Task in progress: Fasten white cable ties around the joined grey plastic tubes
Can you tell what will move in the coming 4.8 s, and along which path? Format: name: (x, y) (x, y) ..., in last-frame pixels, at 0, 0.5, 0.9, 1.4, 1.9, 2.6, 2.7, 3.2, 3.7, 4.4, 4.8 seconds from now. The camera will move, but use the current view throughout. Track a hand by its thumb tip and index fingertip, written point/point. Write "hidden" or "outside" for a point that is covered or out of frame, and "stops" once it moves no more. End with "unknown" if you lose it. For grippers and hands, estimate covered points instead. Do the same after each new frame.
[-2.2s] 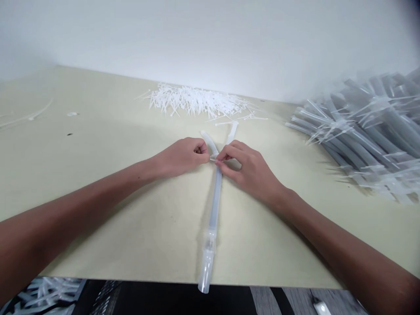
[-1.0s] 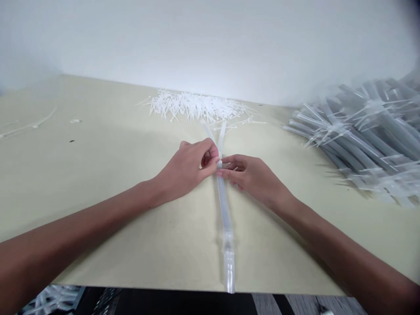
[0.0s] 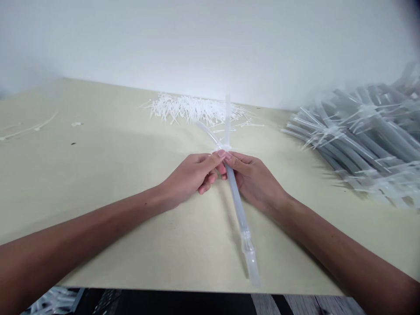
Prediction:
Y-shaped grey plastic tube assembly: (235, 191) (236, 190) (239, 190) (240, 187) (242, 183) (221, 195) (221, 195) (222, 193) (217, 193) stops
white cable tie: (224, 157) (223, 158) (226, 159) (223, 158) (233, 155) (227, 162) (228, 162) (223, 160) (223, 163) (224, 160) (225, 160)
left hand: (224, 156)/(224, 174) (222, 156)/(223, 179) (222, 157)/(221, 179) (222, 157)/(214, 178) (229, 159)/(229, 176) (229, 154)/(239, 171) (229, 154)/(238, 173) (216, 153)/(215, 177) (220, 157)/(215, 177) (227, 153)/(234, 173) (228, 151)/(233, 174)
right hand: (228, 154)/(223, 170) (238, 145)/(225, 175) (229, 152)/(223, 171) (227, 153)/(226, 167) (240, 142)/(222, 142) (232, 149)/(220, 146) (233, 148)/(220, 146) (230, 151)/(222, 151) (229, 151)/(226, 157) (230, 147)/(216, 150) (231, 146)/(217, 147)

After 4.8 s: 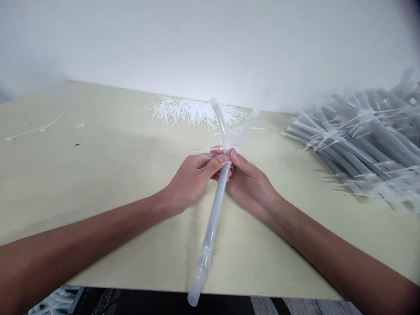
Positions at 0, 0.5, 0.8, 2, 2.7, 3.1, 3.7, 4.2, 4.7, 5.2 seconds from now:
Y-shaped grey plastic tube assembly: (219, 194) (219, 194) (218, 196) (234, 189) (240, 193) (239, 194) (241, 195) (240, 198) stops
left hand: (229, 155)/(234, 177) (218, 154)/(219, 176) (216, 154)/(212, 180) (216, 149)/(211, 170) (212, 153)/(211, 165) (209, 143)/(215, 155) (219, 159)/(215, 160) (215, 165)/(214, 161) (215, 167)/(214, 161) (212, 164)/(213, 160)
right hand: (232, 149)/(218, 150) (230, 150)/(222, 162) (227, 155)/(228, 168) (242, 147)/(233, 156) (240, 150)/(233, 158) (239, 150)/(234, 158) (237, 152)/(229, 161) (235, 151)/(227, 164) stops

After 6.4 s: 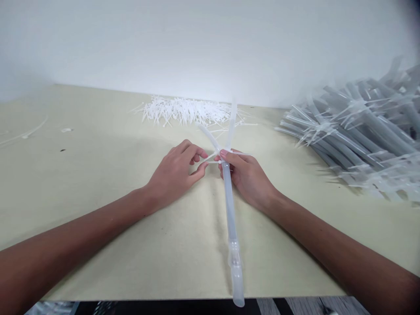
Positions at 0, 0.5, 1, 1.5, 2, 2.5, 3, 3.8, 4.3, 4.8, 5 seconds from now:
left hand: (204, 164)/(206, 159) (203, 163)/(204, 160) (203, 164)/(203, 162) (203, 163)/(204, 161) (206, 167)/(208, 160) (193, 159)/(203, 155) (197, 155)/(202, 155) (215, 160)/(203, 175) (212, 158)/(208, 173) (201, 159)/(204, 169) (204, 160)/(206, 169)

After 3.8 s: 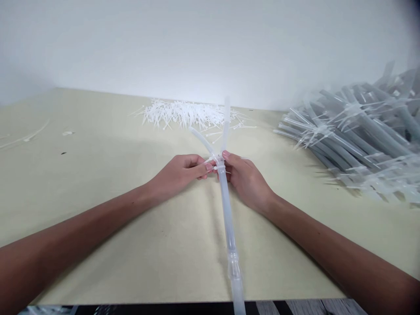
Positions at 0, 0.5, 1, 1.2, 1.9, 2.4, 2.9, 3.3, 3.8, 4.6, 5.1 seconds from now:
Y-shaped grey plastic tube assembly: (226, 203) (226, 204) (225, 203) (227, 202) (215, 198) (194, 196) (191, 199) (193, 202) (188, 200) (179, 192) (206, 201)
white cable tie: (217, 168) (216, 168) (216, 166) (217, 166) (216, 161) (208, 162) (210, 170) (211, 171) (209, 171) (199, 164) (204, 166)
left hand: (215, 162)/(203, 178) (212, 160)/(207, 176) (200, 162)/(204, 171) (203, 162)/(206, 172) (208, 156)/(206, 167) (204, 150)/(206, 158) (208, 156)/(212, 164) (212, 165)/(210, 173) (207, 163)/(208, 172) (198, 154)/(195, 162) (203, 159)/(202, 169)
right hand: (226, 152)/(213, 166) (224, 154)/(212, 165) (224, 153)/(211, 164) (224, 153)/(211, 164) (221, 157)/(215, 156) (222, 155)/(222, 134) (219, 154)/(214, 156) (217, 157)/(212, 160) (222, 157)/(226, 147) (215, 169)/(211, 155) (221, 166)/(209, 157)

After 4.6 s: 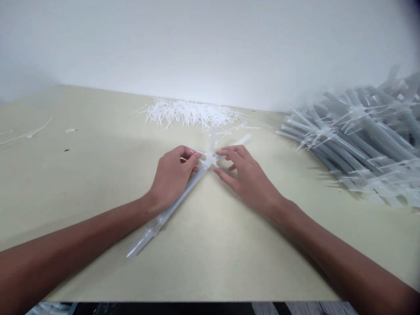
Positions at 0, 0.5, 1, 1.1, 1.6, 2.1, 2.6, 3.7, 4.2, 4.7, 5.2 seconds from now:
Y-shaped grey plastic tube assembly: (184, 192) (211, 201) stops
white cable tie: hidden hidden hidden hidden (229, 136) (246, 141) (246, 146) (252, 137) (216, 154) (217, 166) (210, 155)
white cable tie: hidden hidden hidden hidden hidden (241, 147) (249, 139) (253, 153) stops
left hand: (202, 154)/(198, 162) (207, 159)/(205, 169) (203, 166)/(201, 166) (204, 166)/(202, 165) (204, 166)/(203, 169) (204, 166)/(201, 169) (201, 164)/(201, 163) (203, 163)/(206, 163) (208, 161)/(209, 154) (209, 162)/(212, 158) (204, 150)/(199, 153)
right hand: (218, 169)/(214, 155) (224, 166)/(212, 157) (229, 154)/(221, 144) (234, 145)/(228, 138) (233, 138)/(231, 140) (255, 147)/(255, 150) (258, 151)/(259, 152) (263, 141)/(258, 139) (232, 164)/(227, 166) (227, 172)/(223, 174) (231, 167)/(229, 140)

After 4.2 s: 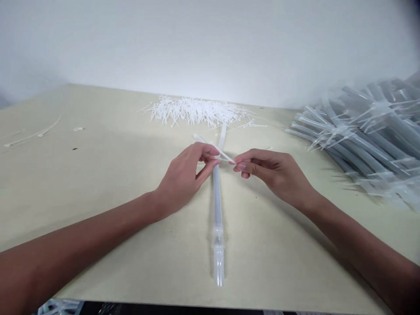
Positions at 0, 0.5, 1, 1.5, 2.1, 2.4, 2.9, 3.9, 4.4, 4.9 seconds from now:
Y-shaped grey plastic tube assembly: (217, 198) (217, 198) (217, 198) (222, 191) (230, 165) (229, 166) (234, 167) stops
white cable tie: (213, 167) (213, 167) (213, 167) (215, 160) (226, 145) stops
white cable tie: (224, 155) (225, 167) (218, 156) (206, 161) (222, 180) (222, 182) (225, 182) (234, 184) stops
left hand: (216, 162)/(217, 154) (217, 163)/(220, 159) (212, 150)/(206, 154) (205, 141)/(196, 153) (229, 183)/(217, 185) (228, 186)/(216, 184) (220, 182)/(218, 179) (223, 183)/(222, 184) (222, 184)/(222, 186) (224, 186)/(223, 186)
right hand: (241, 166)/(236, 167) (236, 174)/(231, 176) (240, 169)/(238, 140) (234, 200)/(217, 201) (238, 175)/(222, 168) (237, 179)/(222, 168) (252, 191)/(255, 187) (253, 189)/(254, 190) (254, 187)/(251, 186) (250, 182)/(244, 177)

